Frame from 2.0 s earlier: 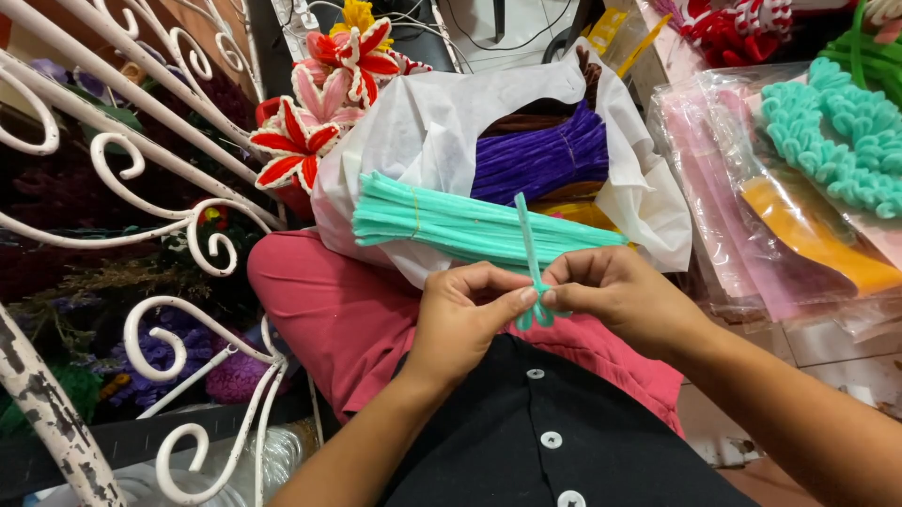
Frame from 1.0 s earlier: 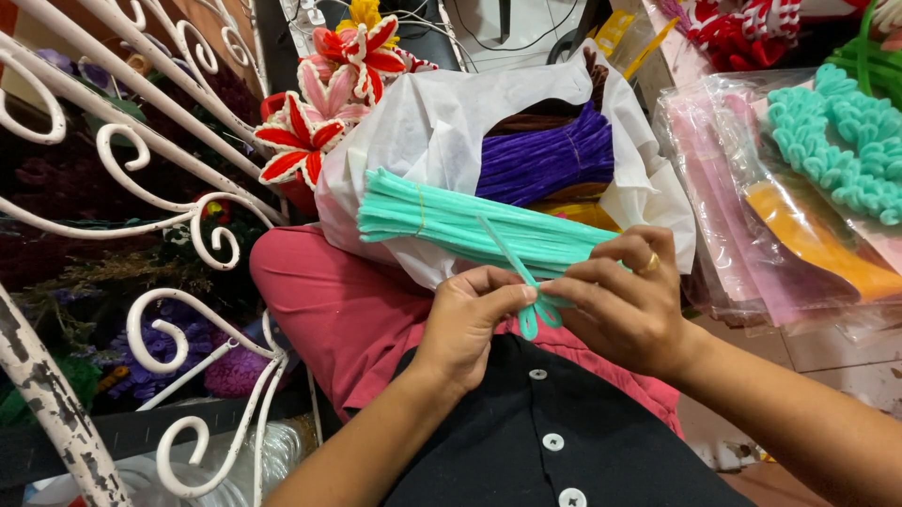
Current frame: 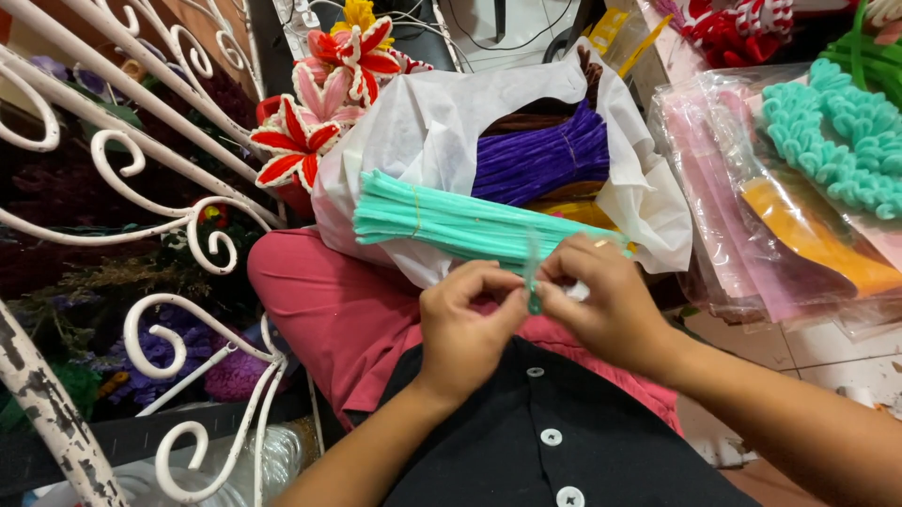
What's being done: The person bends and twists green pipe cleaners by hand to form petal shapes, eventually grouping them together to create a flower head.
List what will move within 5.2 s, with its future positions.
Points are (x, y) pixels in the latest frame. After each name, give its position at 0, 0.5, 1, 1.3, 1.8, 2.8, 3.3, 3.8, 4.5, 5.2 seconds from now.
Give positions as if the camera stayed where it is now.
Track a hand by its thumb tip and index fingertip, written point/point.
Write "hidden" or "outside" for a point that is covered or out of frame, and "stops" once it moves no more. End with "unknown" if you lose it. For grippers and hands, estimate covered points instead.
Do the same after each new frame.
mint green looped pipe cleaner petal: (533, 289) (518, 283) (511, 280) (511, 283) (517, 281) (518, 287) (520, 287) stops
left hand: (526, 293)/(523, 280) (526, 270)/(523, 268) (507, 252)/(516, 253) (519, 279)/(520, 279) (509, 261)/(515, 259) (541, 279)/(540, 267) (544, 286)/(533, 268) (536, 279)/(534, 271) (532, 291)/(533, 284) (537, 296)/(536, 289)
right hand: (534, 279)/(547, 289) (542, 276)/(541, 293) (533, 286)/(535, 306) (557, 258)/(560, 206) (543, 294)/(539, 305) (544, 290)/(538, 291) (543, 294)/(543, 275) (546, 293)/(541, 287) (551, 296)/(549, 289) (548, 297)/(546, 299)

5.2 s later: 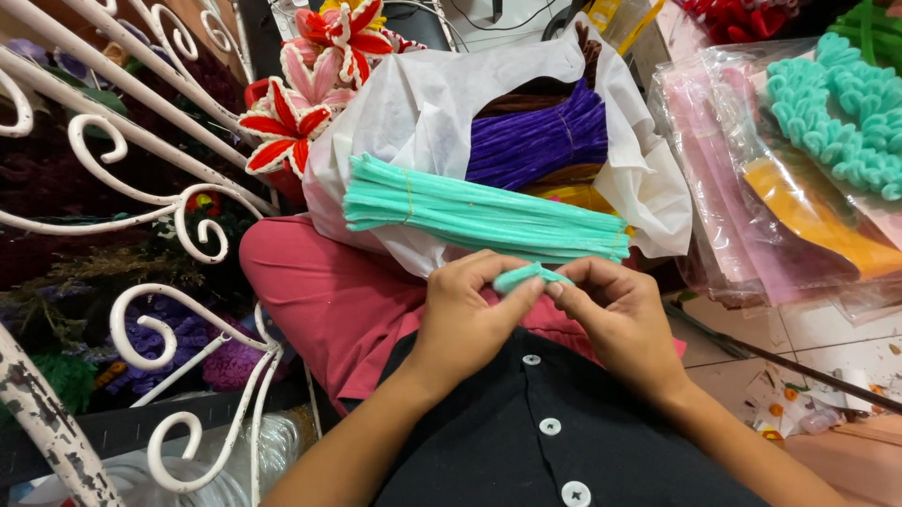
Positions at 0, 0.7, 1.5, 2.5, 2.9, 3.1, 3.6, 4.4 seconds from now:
mint green looped pipe cleaner petal: (527, 275) (517, 269) (530, 293) (538, 291) (520, 275) (525, 286) (517, 254) (530, 253)
left hand: (538, 283)/(536, 277) (527, 266)/(524, 264) (543, 299)/(541, 290) (537, 291)/(536, 284) (532, 285)/(529, 271) (533, 281)/(536, 274) (522, 238)/(524, 233) (528, 261)/(527, 250)
right hand: (549, 285)/(547, 286) (541, 271)/(538, 270) (557, 290)/(555, 297) (552, 285)/(552, 300) (542, 288)/(536, 299) (549, 290)/(543, 301) (527, 269)/(514, 277) (539, 265)/(534, 276)

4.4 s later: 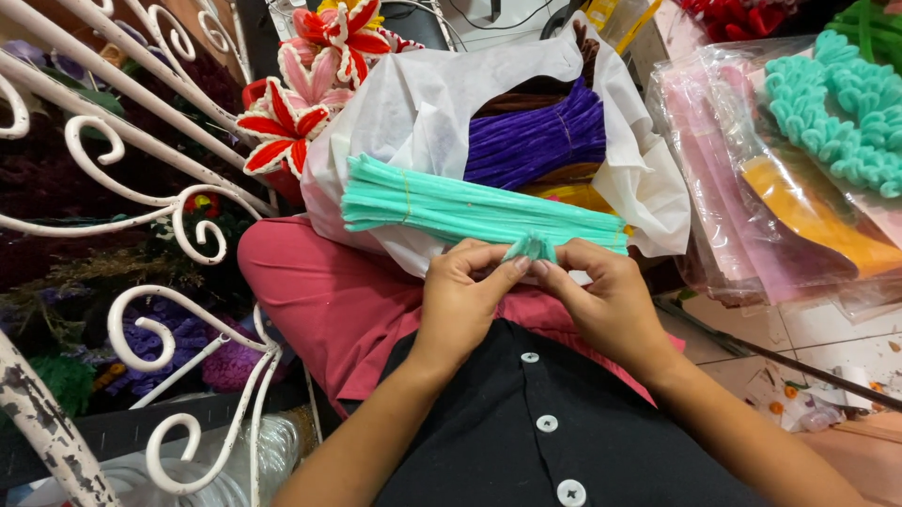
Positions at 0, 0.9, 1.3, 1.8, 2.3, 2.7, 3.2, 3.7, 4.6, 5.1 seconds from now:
mint green looped pipe cleaner petal: (530, 251) (526, 246) (527, 278) (529, 224) (528, 225) (527, 229) (529, 241) (530, 261) (529, 260) (524, 268)
left hand: (528, 259)/(527, 248) (528, 255)/(531, 253) (520, 281)/(520, 276) (534, 250)/(527, 239) (529, 246)/(525, 244) (522, 246)/(520, 255) (526, 247)/(521, 260) (515, 266)/(511, 281) (523, 271)/(511, 274) (523, 275)/(508, 289)
right hand: (539, 263)/(535, 274) (534, 259)/(521, 275) (536, 277)/(528, 264) (541, 242)/(543, 237) (534, 247)/(535, 241) (536, 240)/(539, 234) (556, 234)/(550, 230) (546, 269)/(535, 253) (552, 267)/(544, 256) (534, 262)/(531, 274)

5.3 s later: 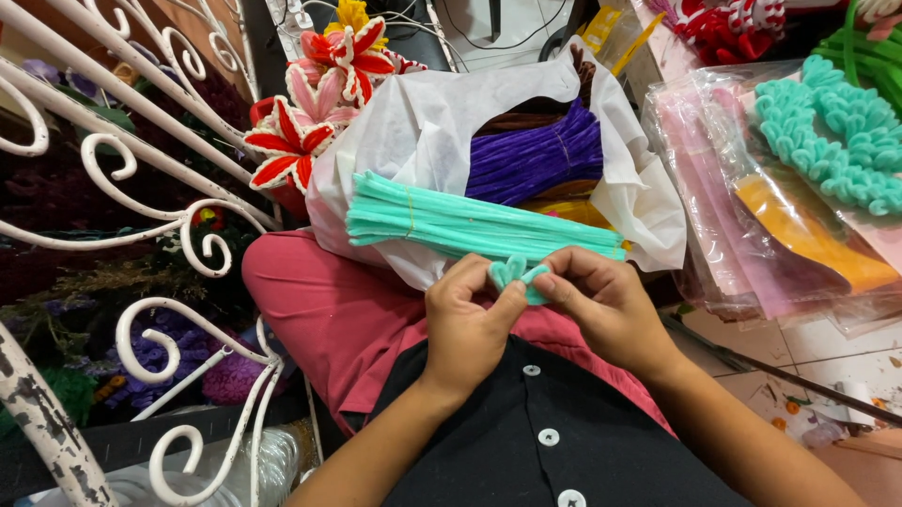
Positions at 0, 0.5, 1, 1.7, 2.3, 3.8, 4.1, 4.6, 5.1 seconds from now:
mint green looped pipe cleaner petal: (517, 277) (536, 283) (536, 281) (526, 269) (532, 266) hidden hidden hidden hidden
left hand: (518, 283)/(510, 298) (527, 295)/(525, 297) (522, 284)/(522, 291) (521, 279)/(519, 289) (527, 284)/(530, 288) (499, 282)/(500, 263) (481, 272)/(471, 194) (474, 252)/(449, 189) (469, 257)/(448, 192)
right hand: (533, 274)/(531, 285) (541, 262)/(534, 266) (547, 261)/(541, 286) (551, 270)/(550, 261) (532, 277)/(533, 269) (888, 101)/outside (589, 245)/(576, 220) (585, 255)/(589, 247) (662, 227)/(657, 230)

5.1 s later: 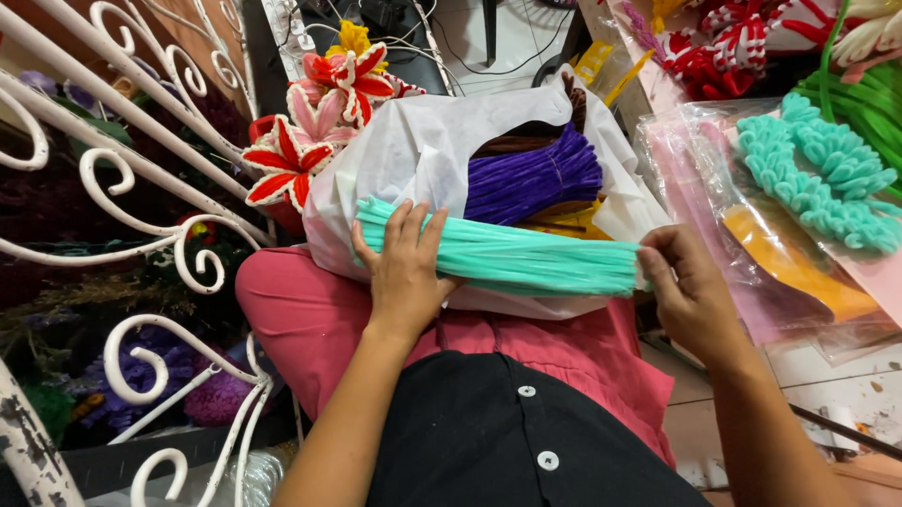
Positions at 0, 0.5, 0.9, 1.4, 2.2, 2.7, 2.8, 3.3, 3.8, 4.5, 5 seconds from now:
mint green pipe cleaner: hidden hidden (519, 213) (557, 219) (534, 193) (529, 191) (488, 191) (479, 261) (474, 279) (473, 287) (463, 256)
left hand: (463, 276)/(444, 212) (468, 286)/(450, 217) (497, 274)/(477, 230) (484, 250)/(490, 237) (474, 244)/(508, 254) (482, 244)/(510, 251) (461, 210)/(486, 222) (452, 217)/(461, 204) (448, 238)/(456, 201) (436, 225)/(443, 219) (448, 225)/(448, 210)
right hand: (650, 251)/(646, 255) (778, 229)/(799, 214) (586, 253)/(584, 251) (676, 249)/(663, 234) (515, 316)/(497, 302) (511, 328)/(501, 328) (509, 330)/(511, 345) (516, 345)/(514, 356) (518, 358)/(504, 357) (516, 363)/(506, 365) (553, 314)/(545, 303)

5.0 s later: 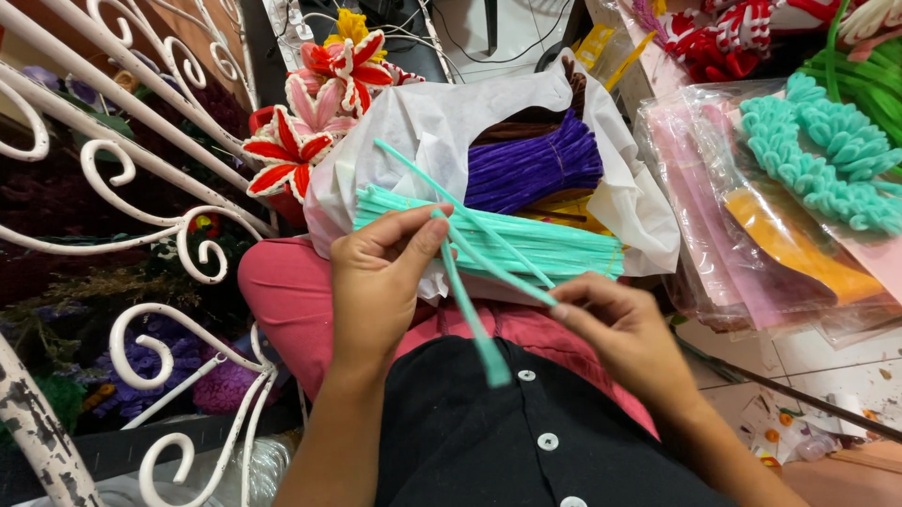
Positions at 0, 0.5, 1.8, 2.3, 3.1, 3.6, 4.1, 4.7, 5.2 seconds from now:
mint green pipe cleaner: (462, 253) (490, 236) (516, 277) (536, 299) (539, 312) (540, 312) (517, 291) (516, 280) (512, 279)
left hand: (446, 223)/(446, 208) (477, 252)/(474, 236) (512, 274)/(515, 271) (531, 303)/(533, 305) (534, 316)/(538, 320) (535, 317)/(537, 322) (514, 291)/(514, 287) (515, 282)/(514, 278) (509, 281)/(507, 273)
right hand: (554, 310)/(546, 300) (571, 262)/(579, 248) (536, 284)/(538, 231) (601, 268)/(575, 248) (598, 265)/(578, 260) (595, 255)/(581, 259) (586, 253)/(578, 264) (566, 308)/(535, 305) (607, 309)/(565, 297)

